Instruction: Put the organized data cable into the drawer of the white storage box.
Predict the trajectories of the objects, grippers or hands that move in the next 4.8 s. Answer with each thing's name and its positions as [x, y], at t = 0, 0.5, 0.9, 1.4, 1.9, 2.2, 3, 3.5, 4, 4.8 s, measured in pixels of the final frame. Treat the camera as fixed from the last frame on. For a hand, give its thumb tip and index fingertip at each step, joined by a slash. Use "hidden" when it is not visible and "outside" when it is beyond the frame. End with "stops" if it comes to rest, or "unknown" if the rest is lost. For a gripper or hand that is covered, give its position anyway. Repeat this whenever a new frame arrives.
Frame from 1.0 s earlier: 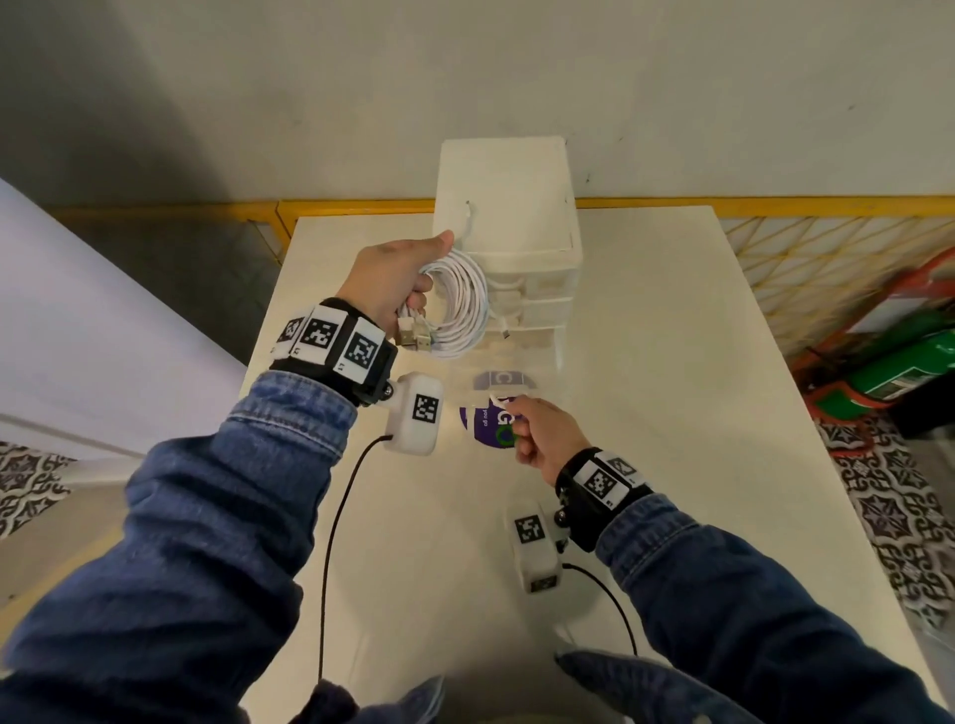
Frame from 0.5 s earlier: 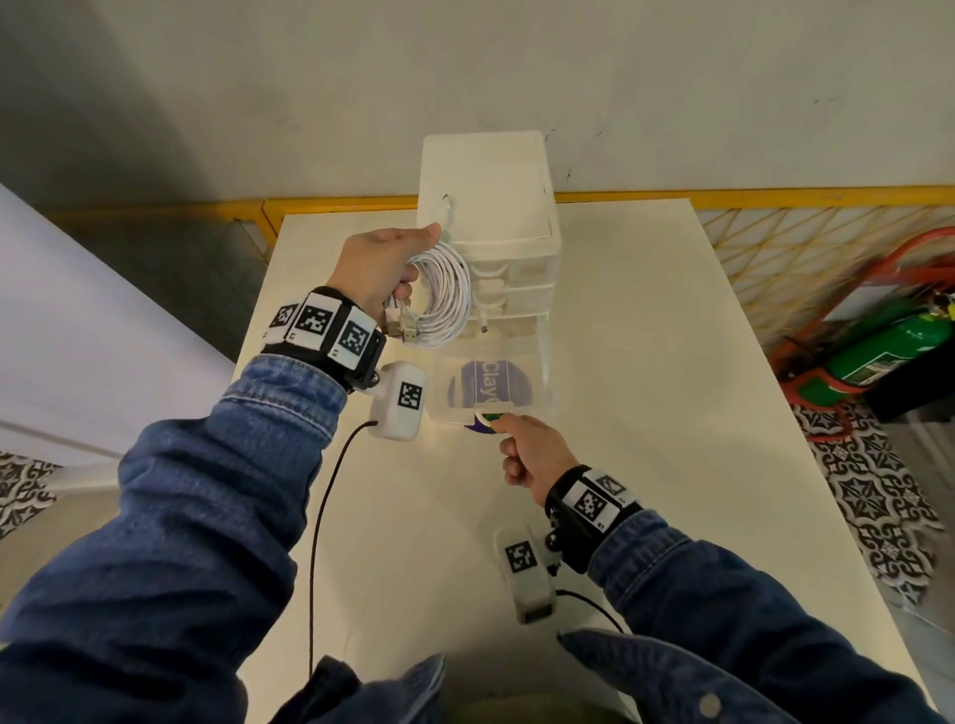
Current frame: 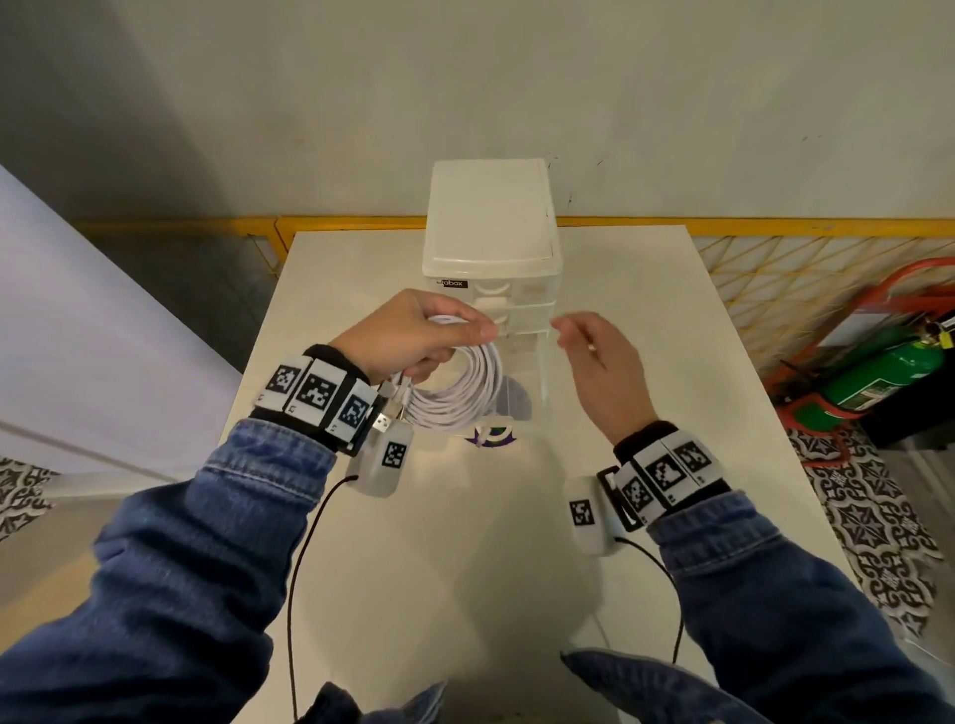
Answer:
coiled white data cable: [452, 381] [501, 356] [505, 352] [497, 373] [494, 369] [493, 372] [484, 367] [477, 353] [481, 342] hidden
translucent plastic drawer: [500, 394] [500, 394] [500, 394] [500, 394] [500, 394] [500, 394] [491, 383] [490, 363] [493, 348] [490, 352]
left hand: [494, 327]/[494, 330] [498, 287]/[499, 299] [483, 308]/[486, 315] [470, 364]/[473, 352] [474, 355]/[469, 352] [485, 350]/[472, 358] [478, 285]/[472, 242] stops
right hand: [563, 326]/[554, 332] [522, 301]/[505, 292] [524, 310]/[505, 321] [511, 342]/[504, 342] [481, 389]/[503, 343] [485, 435]/[506, 354] [488, 418]/[496, 350] [505, 409]/[502, 374] [501, 366]/[499, 353] [495, 336]/[531, 314]

